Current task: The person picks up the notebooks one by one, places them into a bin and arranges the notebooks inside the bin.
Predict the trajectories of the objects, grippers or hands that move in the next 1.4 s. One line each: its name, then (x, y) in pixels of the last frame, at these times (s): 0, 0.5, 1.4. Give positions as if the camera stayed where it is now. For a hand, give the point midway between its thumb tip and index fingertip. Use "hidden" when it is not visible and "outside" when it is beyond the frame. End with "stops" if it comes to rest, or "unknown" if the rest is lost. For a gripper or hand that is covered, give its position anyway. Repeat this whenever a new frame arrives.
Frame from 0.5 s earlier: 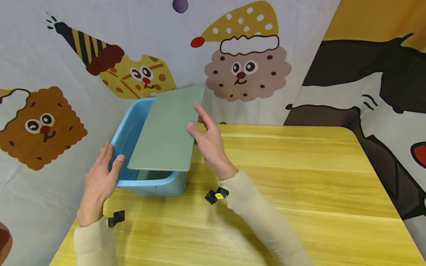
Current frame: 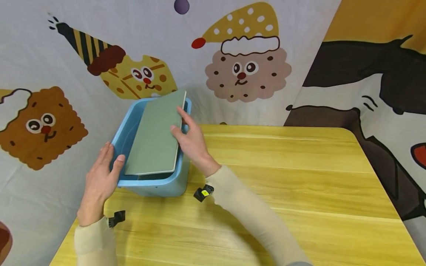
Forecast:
green notebook: (157, 135) (147, 139) (159, 156)
right hand: (175, 116) (160, 121) (165, 126)

